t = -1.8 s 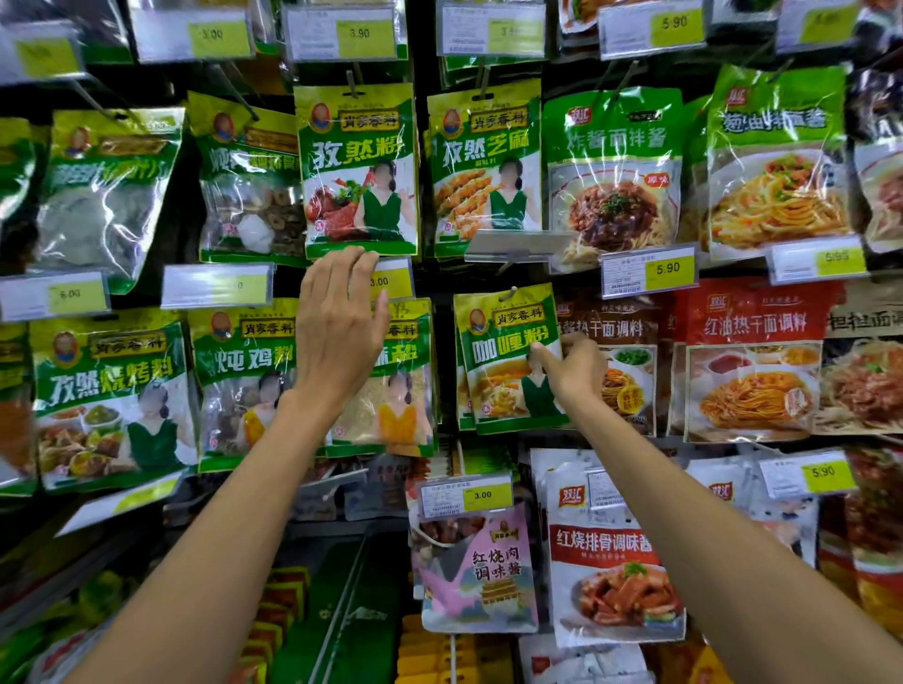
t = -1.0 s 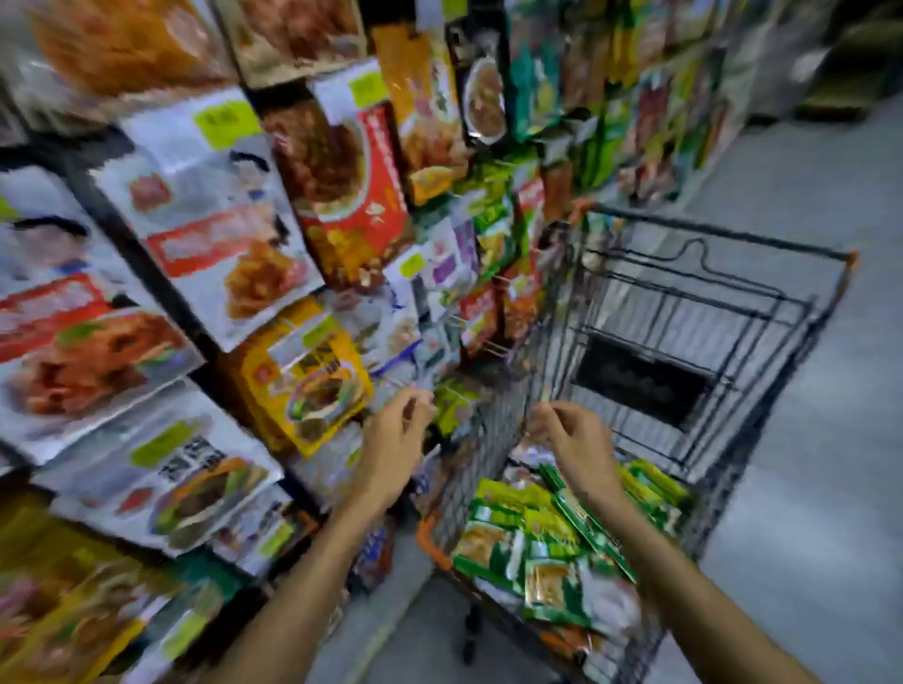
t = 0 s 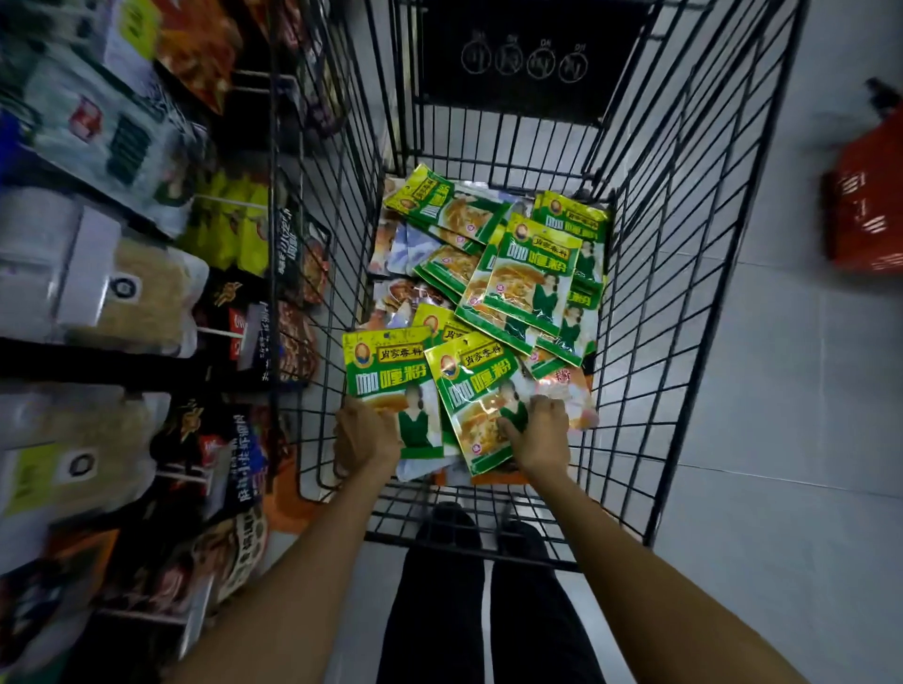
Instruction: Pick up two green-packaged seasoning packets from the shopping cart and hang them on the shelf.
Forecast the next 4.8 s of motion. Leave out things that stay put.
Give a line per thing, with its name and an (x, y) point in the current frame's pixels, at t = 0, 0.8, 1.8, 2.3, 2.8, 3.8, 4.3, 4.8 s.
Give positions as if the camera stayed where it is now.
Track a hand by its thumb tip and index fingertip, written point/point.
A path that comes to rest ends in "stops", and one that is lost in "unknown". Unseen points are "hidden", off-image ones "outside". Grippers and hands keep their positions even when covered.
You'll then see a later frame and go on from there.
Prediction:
left hand: (386, 412)/(359, 406) (410, 401)/(398, 394) unknown

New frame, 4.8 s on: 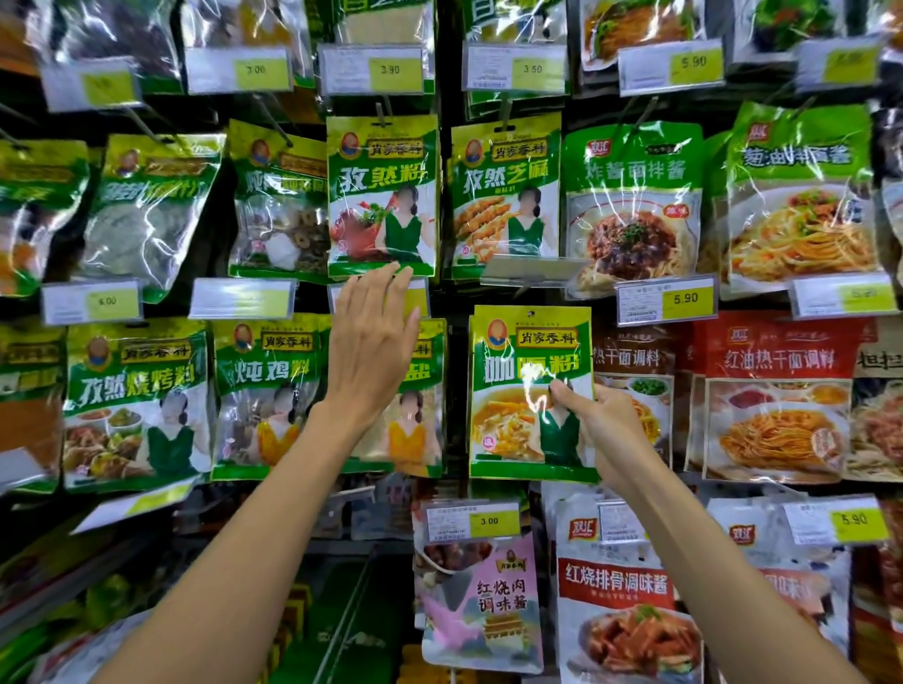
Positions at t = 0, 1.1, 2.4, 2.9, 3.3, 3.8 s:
green curry powder packet: (532, 392) (586, 401) stops
left hand: (413, 308)/(399, 273) (542, 421)/(536, 401) outside outside outside outside
right hand: (549, 381)/(544, 401) (678, 442)/(664, 439) unknown

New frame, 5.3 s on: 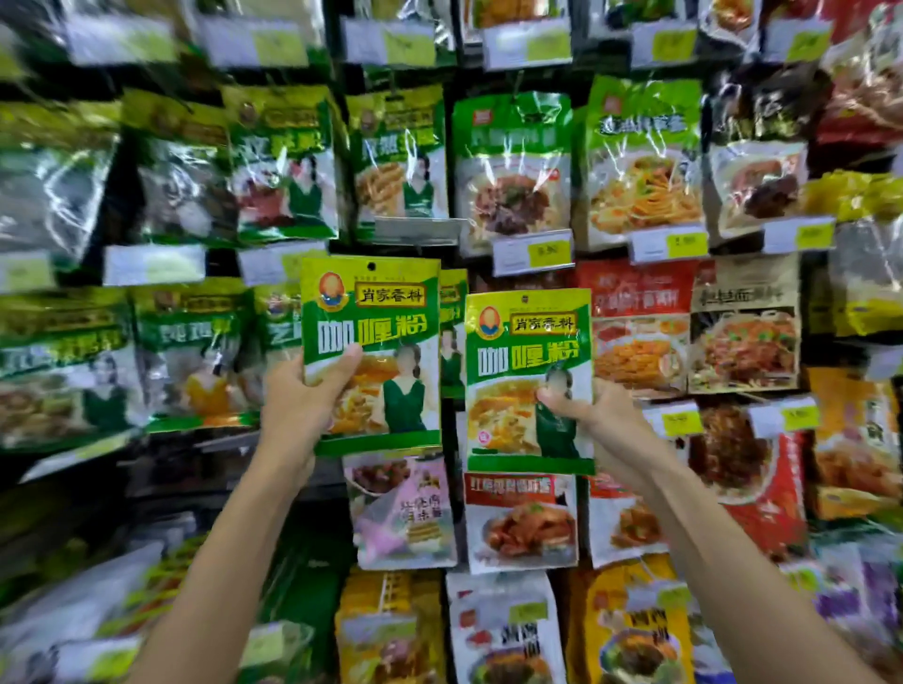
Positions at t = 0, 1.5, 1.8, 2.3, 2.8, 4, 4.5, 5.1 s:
green curry powder packet: (371, 353) (375, 337) (402, 348) (419, 331) (422, 332) hidden hidden hidden
green curry powder packet: (529, 381) (449, 310) hidden hidden hidden hidden hidden hidden
left hand: (362, 343)/(354, 349) (369, 323)/(354, 340) (359, 307)/(354, 319) (306, 258)/(293, 235) (302, 266)/(293, 238) outside outside outside
right hand: (532, 387)/(539, 382) (431, 321)/(435, 329) (428, 332)/(431, 357) (449, 320)/(453, 342) (449, 319)/(452, 339) outside outside outside

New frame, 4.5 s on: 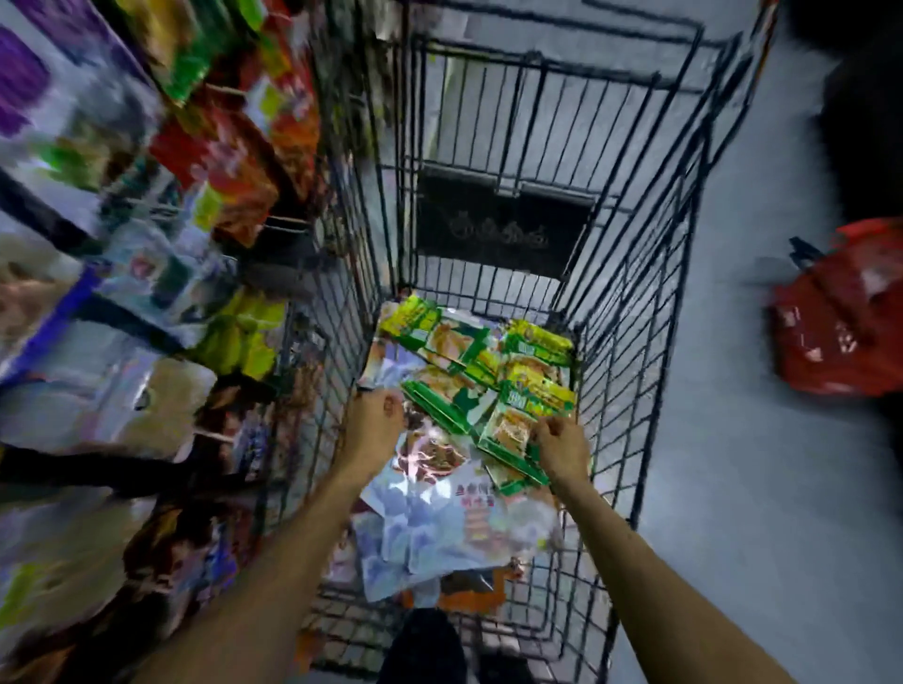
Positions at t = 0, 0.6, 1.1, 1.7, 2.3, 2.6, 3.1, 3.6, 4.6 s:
green curry powder packet: (525, 420) (524, 418) (529, 426) (486, 308) hidden hidden hidden hidden hidden
green curry powder packet: (446, 396) (465, 394) (454, 395) (281, 300) hidden hidden hidden hidden hidden
left hand: (394, 400)/(400, 412) (452, 382)/(430, 359) (445, 414)/(438, 397) (290, 310)/(276, 313) unknown
right hand: (541, 420)/(535, 441) (527, 435)/(562, 438) (521, 436)/(535, 438) (479, 322)/(498, 335) unknown

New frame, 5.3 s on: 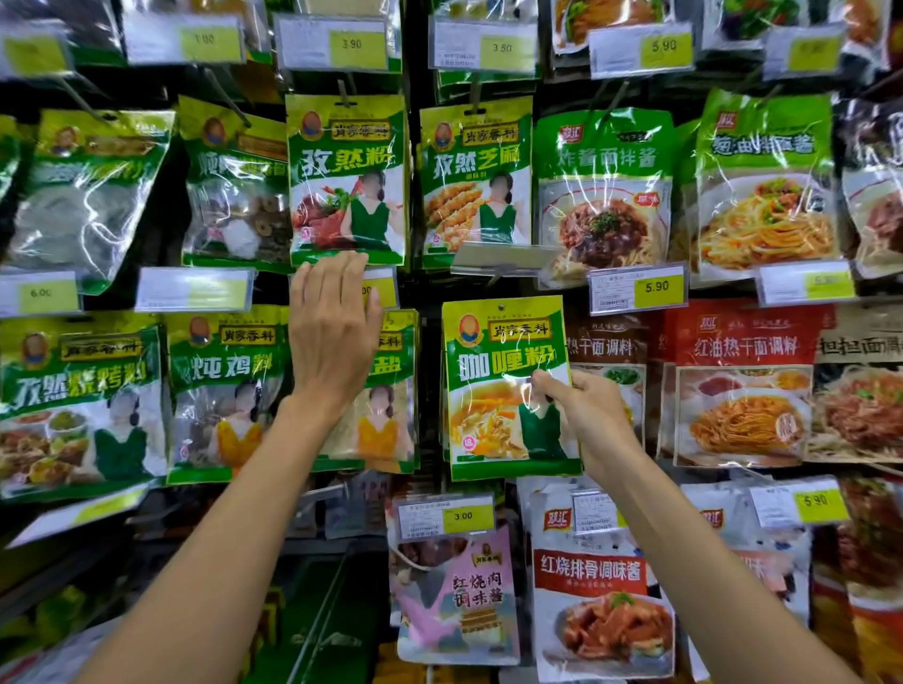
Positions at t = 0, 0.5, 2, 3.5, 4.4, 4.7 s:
green curry powder packet: (509, 388) (503, 386) hidden hidden hidden (553, 400)
green curry powder packet: hidden hidden hidden outside outside (755, 594)
left hand: (369, 284)/(353, 257) (361, 294)/(349, 262) outside outside outside (772, 623)/(748, 583)
right hand: (533, 373)/(533, 395) (525, 377)/(525, 395) outside unknown

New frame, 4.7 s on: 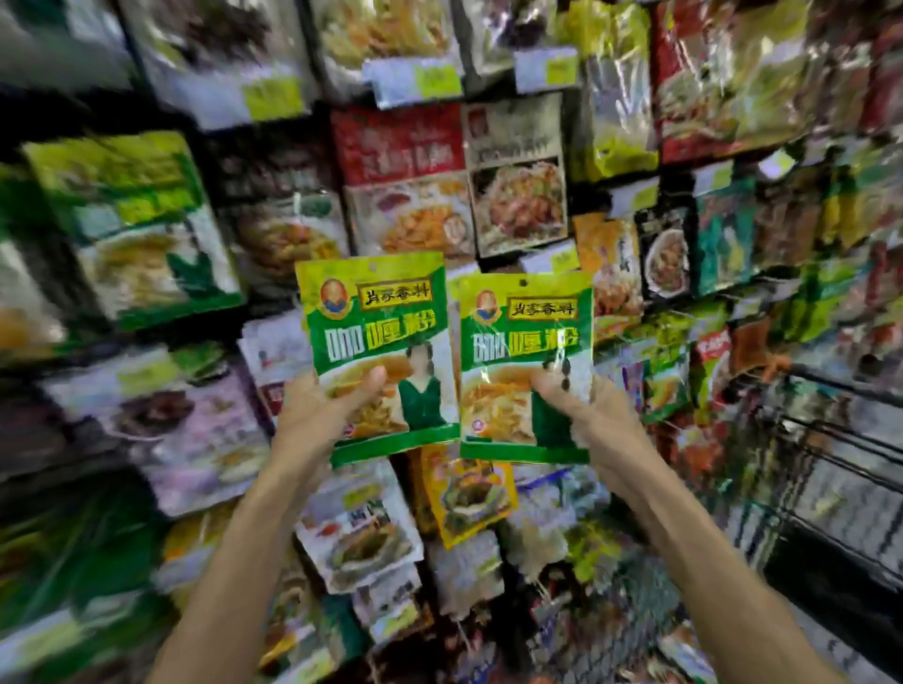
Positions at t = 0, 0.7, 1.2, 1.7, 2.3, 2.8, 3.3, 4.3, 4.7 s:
green curry powder packet: (525, 367) (163, 254) (149, 234) (157, 233) hidden hidden hidden hidden hidden
green curry powder packet: (378, 357) outside outside outside (117, 254) (155, 234) (159, 238) hidden hidden
left hand: (386, 372)/(377, 351) outside outside outside (30, 228)/(19, 227) outside outside (700, 609)/(707, 629) (731, 682)/outside
right hand: (536, 373)/(544, 389) (170, 257)/(183, 268) (165, 223)/(166, 239) (169, 234)/(180, 261) (136, 220)/(152, 259) (171, 204)/(190, 240) (172, 212)/(191, 248) outside outside

